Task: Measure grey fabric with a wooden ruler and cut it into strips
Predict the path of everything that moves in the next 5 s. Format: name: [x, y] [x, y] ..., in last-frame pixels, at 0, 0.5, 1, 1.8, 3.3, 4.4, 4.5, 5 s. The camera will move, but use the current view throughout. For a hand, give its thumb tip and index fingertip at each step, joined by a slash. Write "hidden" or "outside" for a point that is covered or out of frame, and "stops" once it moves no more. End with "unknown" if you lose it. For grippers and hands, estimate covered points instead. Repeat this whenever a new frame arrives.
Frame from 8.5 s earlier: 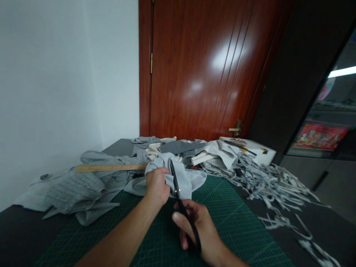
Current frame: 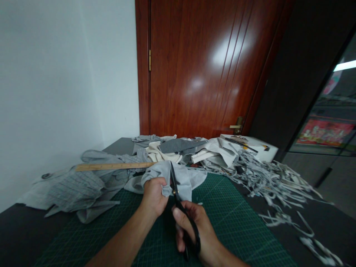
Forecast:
black scissors: [177, 200] [175, 201] [173, 204] [173, 204] [174, 204] [173, 208] [173, 207] [178, 203]
right hand: [174, 209]/[173, 216] [173, 214]/[171, 217] [170, 217]/[168, 220] [169, 217]/[169, 221] [169, 219]/[168, 220] [171, 227]/[168, 219] [171, 225]/[169, 218] [174, 221]/[171, 214]

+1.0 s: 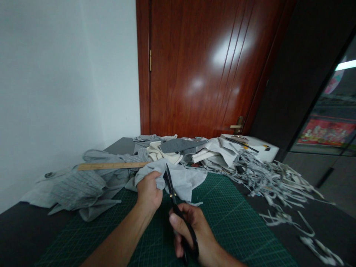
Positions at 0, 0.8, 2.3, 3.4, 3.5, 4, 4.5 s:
left hand: [163, 172]/[154, 169] [162, 165]/[158, 161] [164, 172]/[160, 163] [161, 168]/[163, 158] [162, 167]/[165, 161] [164, 164]/[165, 159] [160, 166]/[162, 155]
right hand: [170, 216]/[169, 218] [170, 216]/[169, 220] [170, 217]/[169, 218] [171, 225]/[169, 218] [172, 223]/[169, 217] stops

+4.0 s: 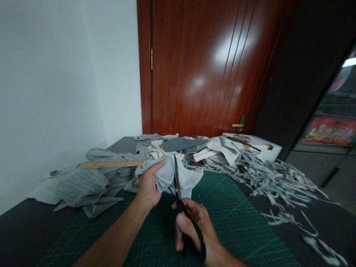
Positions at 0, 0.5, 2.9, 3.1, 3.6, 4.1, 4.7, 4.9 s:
left hand: [165, 163]/[166, 157] [162, 165]/[163, 153] [163, 172]/[166, 154] unknown

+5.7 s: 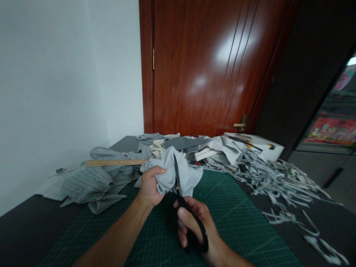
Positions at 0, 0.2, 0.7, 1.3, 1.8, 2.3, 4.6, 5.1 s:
left hand: [167, 171]/[172, 154] [167, 171]/[171, 154] [167, 171]/[170, 153] [167, 171]/[170, 153] [167, 170]/[170, 153] [166, 170]/[169, 153] [170, 163]/[167, 161] [169, 175]/[160, 174]

